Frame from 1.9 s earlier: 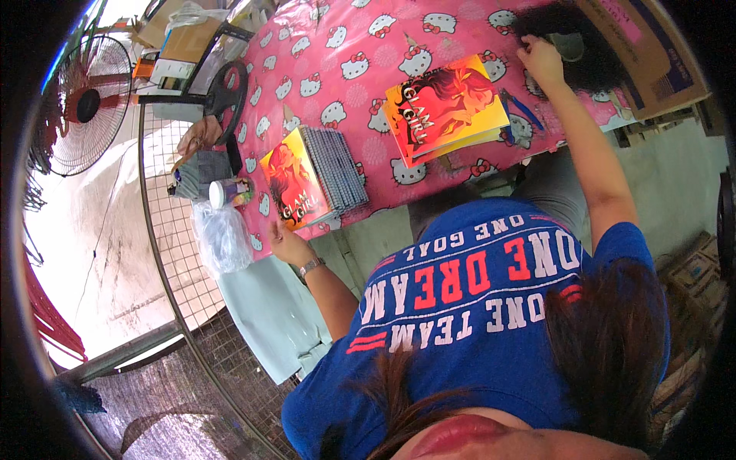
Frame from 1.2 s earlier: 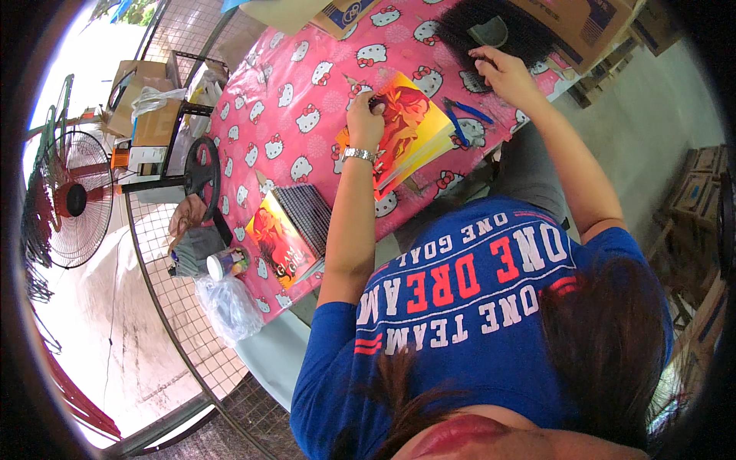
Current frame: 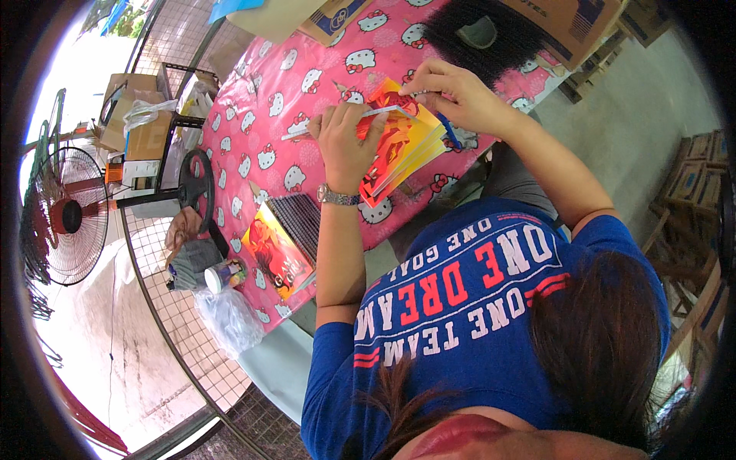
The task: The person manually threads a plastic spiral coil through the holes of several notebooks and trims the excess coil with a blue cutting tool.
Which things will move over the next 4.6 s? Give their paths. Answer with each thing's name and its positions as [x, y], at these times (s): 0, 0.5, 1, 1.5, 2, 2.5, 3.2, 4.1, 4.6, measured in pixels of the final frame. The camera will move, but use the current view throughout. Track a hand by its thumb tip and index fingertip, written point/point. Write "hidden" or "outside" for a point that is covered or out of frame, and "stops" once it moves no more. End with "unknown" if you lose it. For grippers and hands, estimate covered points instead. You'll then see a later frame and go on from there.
dark green rubber pad: [477, 33] [477, 33] [477, 33] [460, 40] [418, 114] [420, 115] [386, 115] [366, 118] [352, 111]
Glam Girl notebook: [354, 118] [358, 127] [360, 125] [360, 132] [373, 135] [375, 141] [380, 136] stops
black plastic spiral coil: [443, 110] [452, 108] [454, 106] [456, 105] [454, 136] [436, 143] [430, 130] [396, 130] [387, 124]
left hand: [384, 118]/[369, 112] [394, 124]/[378, 120] [407, 127]/[398, 110] [397, 130]/[381, 120] [409, 144]/[388, 130] [405, 145]/[382, 129] [387, 141]/[359, 130] [363, 140]/[337, 130] [347, 139]/[332, 134]
right hand: [421, 102]/[405, 93] [438, 116]/[411, 111] [420, 111]/[405, 96] [457, 51]/[458, 30] [432, 129]/[405, 121] [430, 126]/[392, 121] [404, 122]/[371, 117] [378, 125]/[354, 123] [360, 117]/[335, 121]

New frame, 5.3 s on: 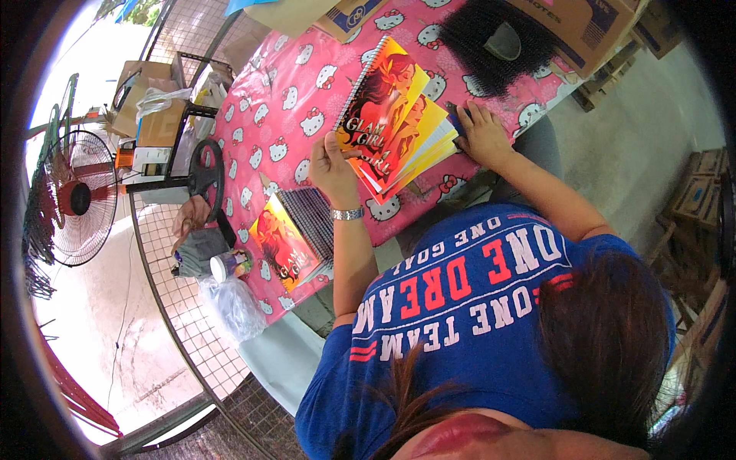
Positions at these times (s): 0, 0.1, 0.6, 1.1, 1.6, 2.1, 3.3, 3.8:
blue-handled cutting pliers: [454, 117] [456, 122] [379, 161] [382, 160] [463, 129] [475, 125] stops
Glam Girl notebook: [381, 98] [382, 102] [385, 99] [372, 110] [285, 235] stops
Glam Girl notebook: [399, 137] [399, 137] [399, 137] [399, 137] [399, 137] [399, 137] [372, 118] [368, 114]
black plastic spiral coil: [361, 84] [361, 91] [367, 91] [362, 100] [306, 229] [299, 232] hidden hidden
black plastic spiral coil: hidden hidden hidden hidden hidden hidden [459, 85] [440, 98]
left hand: [335, 137]/[334, 132] [338, 136]/[335, 130] [346, 148]/[342, 136] [323, 152]/[318, 143] [263, 205]/[254, 193] [274, 244]/[262, 237] [359, 118]/[362, 96] [388, 109]/[379, 103]
right hand: [459, 134]/[460, 108] [460, 135]/[460, 107] [395, 178]/[373, 139] [400, 166]/[376, 145] [463, 103]/[465, 88] [456, 62]/[460, 54] [460, 91]/[446, 68] [414, 95]/[401, 83]

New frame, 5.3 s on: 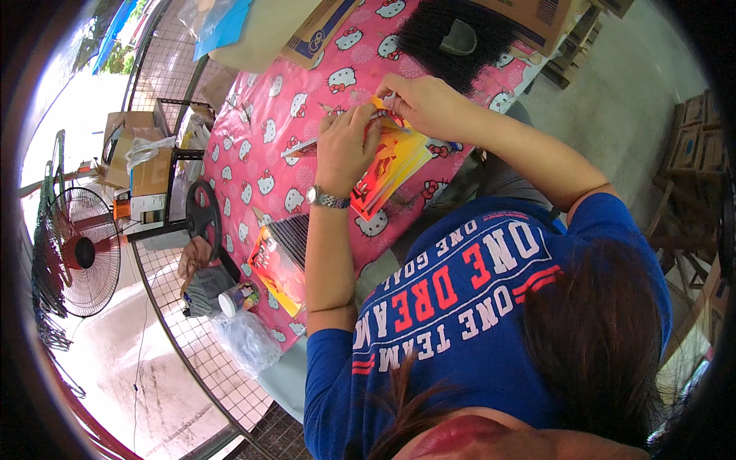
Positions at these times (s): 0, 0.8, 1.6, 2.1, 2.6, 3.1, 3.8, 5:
blue-handled cutting pliers: [438, 128] [438, 128] [438, 128] [438, 128] [438, 128] [438, 128] [438, 128] [391, 137]
dark green rubber pad: [459, 38] [448, 42] [389, 110] [382, 114] [350, 123] [345, 122] [330, 125] [447, 41]
Glam Girl notebook: [348, 136] [359, 129] [358, 141] [356, 138] [357, 139] [365, 141] [364, 144] [348, 119]
black plastic spiral coil: [423, 113] [433, 101] [441, 136] [419, 134] [398, 126] [377, 133] [369, 132] [329, 111]
left hand: [377, 125]/[371, 107] [369, 131]/[346, 126] [376, 147]/[359, 135] [371, 144]/[352, 130] [357, 141]/[334, 134] [358, 145]/[335, 138] [333, 153]/[319, 148] [317, 154]/[309, 148]
right hand: [392, 112]/[382, 96] [441, 56]/[441, 35] [392, 111]/[362, 122] [376, 127]/[364, 126] [353, 118]/[346, 125] [350, 130]/[343, 130] [330, 135]/[330, 139] [411, 148]/[398, 113]

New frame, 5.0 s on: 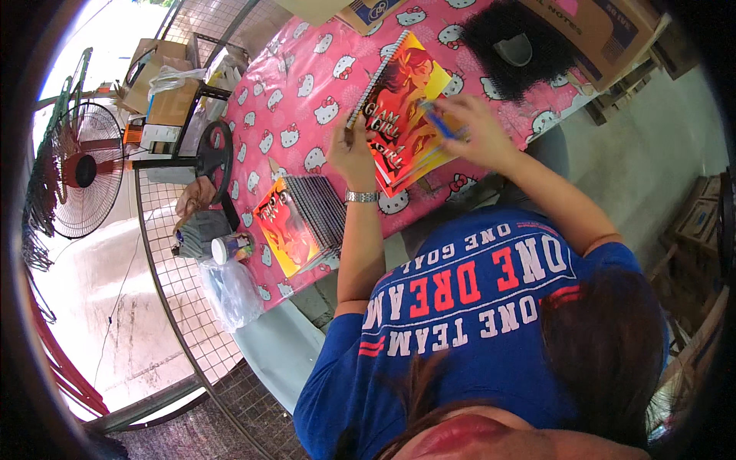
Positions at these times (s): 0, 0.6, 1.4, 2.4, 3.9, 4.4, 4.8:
blue-handled cutting pliers: [438, 121] [387, 139] [481, 121] stops
Glam Girl notebook: [398, 92] [403, 92] [284, 222] [287, 229] stops
Glam Girl notebook: [408, 146] [408, 146] [408, 146] [408, 146] [385, 120] [385, 118] [393, 116]
black plastic spiral coil: [377, 79] [383, 82] [305, 211] [304, 215] hidden hidden hidden
black plastic spiral coil: hidden hidden hidden [476, 59] [470, 114] stops
left hand: [357, 118]/[350, 110] [363, 129]/[358, 119] [278, 263]/[273, 261] [278, 274]/[275, 268] [415, 119]/[404, 111] [417, 118]/[405, 112] [425, 115]/[421, 99]
right hand: [453, 137]/[449, 100] [400, 160]/[387, 139] [480, 63]/[484, 57] [479, 62]/[469, 49] [442, 111]/[431, 101] [444, 118]/[433, 106] [439, 113]/[428, 84]

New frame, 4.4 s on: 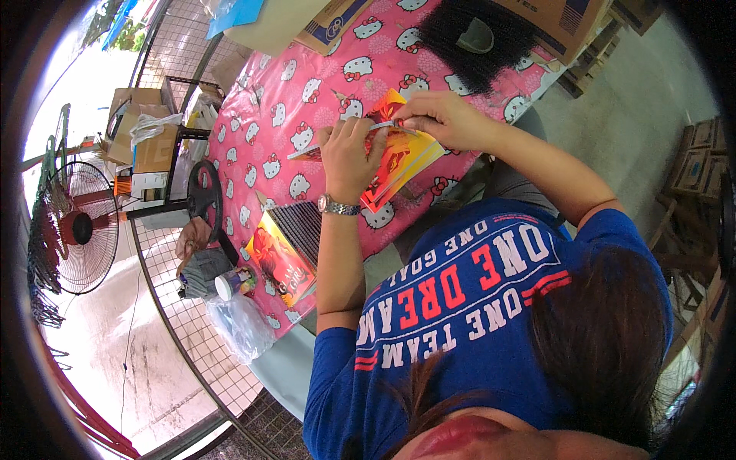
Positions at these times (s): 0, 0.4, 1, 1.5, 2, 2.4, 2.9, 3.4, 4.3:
dark green rubber pad: [475, 37] [475, 37] [470, 39] [396, 120] [383, 117] [382, 120] [373, 111] [367, 119] [352, 129]
Glam Girl notebook: [352, 138] [359, 135] [365, 140] [372, 142] [371, 138] [373, 140] [369, 143] [374, 138] [383, 143]
black plastic spiral coil: [437, 120] [438, 121] [444, 136] [448, 134] [438, 136] [439, 131] [417, 136] [415, 127] [385, 133]
left hand: [384, 132]/[372, 128] [391, 128]/[384, 112] [394, 136]/[383, 126] [395, 145]/[373, 136] [391, 143]/[370, 130] [393, 145]/[369, 133] [378, 142]/[349, 132] [380, 143]/[355, 134] [353, 147]/[336, 141]
right hand: [409, 127]/[397, 117] [403, 123]/[387, 97] [469, 55]/[468, 34] [407, 130]/[384, 125] [393, 128]/[378, 122] [395, 131]/[379, 121] [375, 123]/[351, 125] [377, 114]/[361, 121] [355, 125]/[343, 126]

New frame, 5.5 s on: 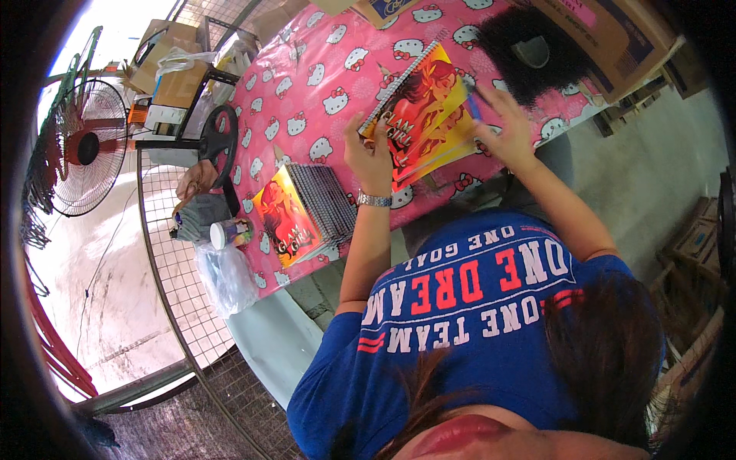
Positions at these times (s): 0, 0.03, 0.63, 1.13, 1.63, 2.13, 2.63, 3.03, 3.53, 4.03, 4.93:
blue-handled cutting pliers: [475, 106] [464, 112] [404, 147] [428, 159] [497, 130] [513, 124] [513, 124] [513, 124] [513, 124] [513, 124] hidden
Glam Girl notebook: [414, 99] [415, 99] [422, 98] [418, 104] [294, 212] [284, 217] stops
Glam Girl notebook: [427, 143] [427, 143] [427, 143] [427, 143] [427, 143] [427, 143] [427, 143] [431, 123] [411, 107] [402, 125] [404, 118]
black plastic spiral coil: [399, 84] [401, 83] [406, 87] [410, 94] [311, 205] [304, 207] hidden hidden hidden hidden hidden
black plastic spiral coil: hidden hidden hidden hidden hidden hidden [483, 37] [501, 60] [489, 80] [476, 116] [476, 113]
left hand: [373, 121]/[369, 120] [375, 122]/[370, 121] [377, 134]/[375, 129] [367, 137]/[358, 129] [267, 170]/[260, 161] [280, 222]/[269, 212] [344, 125]/[336, 109] [413, 101]/[405, 91] [391, 106]/[388, 95] [428, 126]/[414, 120] [430, 121]/[417, 114]
right hand: [476, 127]/[479, 91] [468, 134]/[468, 96] [419, 168]/[405, 129] [429, 166]/[407, 147] [492, 117]/[493, 102] [492, 61]/[493, 56] [482, 40]/[481, 29] [503, 63]/[498, 51] [481, 94]/[480, 70] [460, 114]/[442, 107] [450, 121]/[438, 108]

